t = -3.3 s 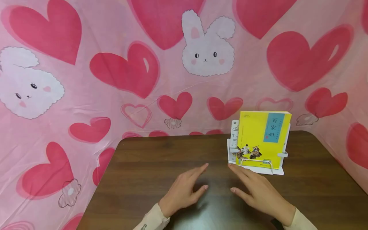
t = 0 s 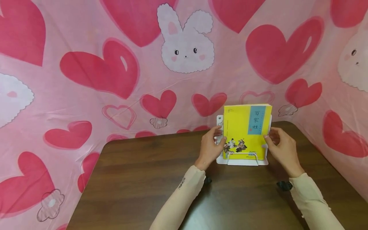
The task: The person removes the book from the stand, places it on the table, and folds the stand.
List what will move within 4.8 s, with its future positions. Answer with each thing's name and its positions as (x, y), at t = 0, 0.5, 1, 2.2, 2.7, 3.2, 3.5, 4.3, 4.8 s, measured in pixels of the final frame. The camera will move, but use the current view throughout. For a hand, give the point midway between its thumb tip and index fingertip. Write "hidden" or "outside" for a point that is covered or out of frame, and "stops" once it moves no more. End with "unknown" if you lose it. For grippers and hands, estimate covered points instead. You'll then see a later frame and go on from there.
yellow book: (247, 132) (246, 131) (247, 132) (254, 120) (251, 119) (235, 125) (223, 128) (196, 143) (187, 150)
left hand: (225, 132) (225, 132) (225, 136) (228, 122) (222, 122) (209, 129) (198, 134) (173, 147) (165, 154)
right hand: (270, 133) (269, 133) (267, 137) (274, 127) (271, 127) (257, 133) (247, 138) (217, 150) (207, 155)

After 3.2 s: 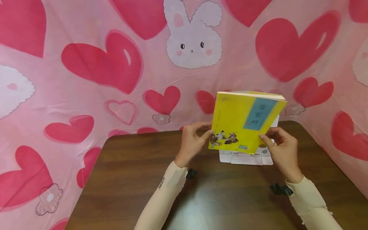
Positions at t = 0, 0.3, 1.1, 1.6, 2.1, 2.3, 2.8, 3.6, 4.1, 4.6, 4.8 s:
yellow book: (241, 124) (229, 127) (200, 141) (190, 148) (182, 152) (180, 154) (178, 157) (177, 161) stops
left hand: (214, 128) (203, 132) (176, 145) (168, 152) (161, 157) (159, 158) (158, 162) (159, 166) (158, 165) (160, 157) (167, 154)
right hand: (264, 133) (254, 137) (222, 149) (211, 153) (203, 156) (201, 157) (198, 158) (197, 163) (197, 164) (197, 162) (200, 161)

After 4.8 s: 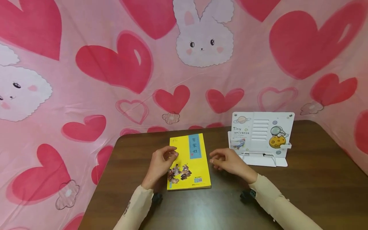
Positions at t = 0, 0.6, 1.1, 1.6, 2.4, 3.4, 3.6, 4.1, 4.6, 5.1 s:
white folding book stand: (260, 138) (260, 138) (260, 138) (260, 138) (260, 138) (260, 138) (261, 138) (264, 140) (265, 144) (265, 147)
left hand: (177, 153) (200, 143) (213, 138) (222, 134) (231, 130) (234, 135) (235, 138) (244, 148) (255, 160) (267, 167)
right hand: (211, 160) (234, 144) (255, 132) (274, 126) (296, 124) (292, 128) (290, 127) (283, 126) (270, 127) (265, 127)

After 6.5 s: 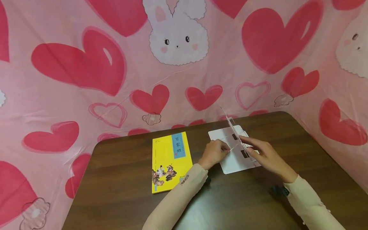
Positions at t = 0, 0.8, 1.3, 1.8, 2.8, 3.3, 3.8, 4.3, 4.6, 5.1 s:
white folding book stand: (236, 143) (235, 142) (242, 142) (244, 141) (233, 145) (232, 143) (226, 145) (227, 148) stops
left hand: (231, 152) (231, 153) (230, 156) (231, 157) (221, 125) (219, 129) (207, 140) (204, 149) (204, 152) (203, 155)
right hand: (244, 145) (246, 150) (257, 148) (260, 146) (243, 153) (236, 158) (231, 164) (230, 166) stops

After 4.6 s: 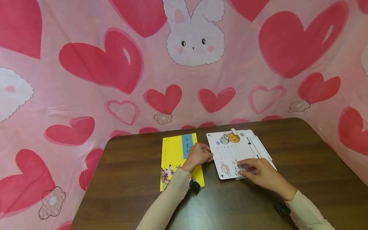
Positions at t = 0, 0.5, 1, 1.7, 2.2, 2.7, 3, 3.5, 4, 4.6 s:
right hand: (239, 171) (239, 172) (241, 168) (258, 158) (268, 157) (268, 159) (265, 161) (262, 164) (254, 174) (253, 174)

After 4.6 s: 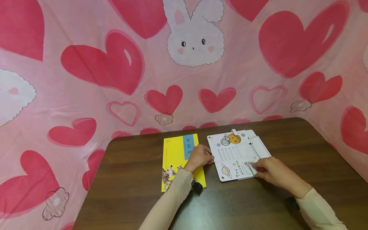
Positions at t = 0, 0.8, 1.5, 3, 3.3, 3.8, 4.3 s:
white folding book stand: (240, 155) (240, 155) (240, 155) (240, 155) (241, 154) (244, 147) (243, 146)
left hand: (214, 158) (214, 158) (214, 158) (214, 157) (214, 157) (217, 154) (243, 160)
right hand: (254, 174) (241, 133) (235, 130) (231, 180) (231, 181) (234, 164) (256, 151)

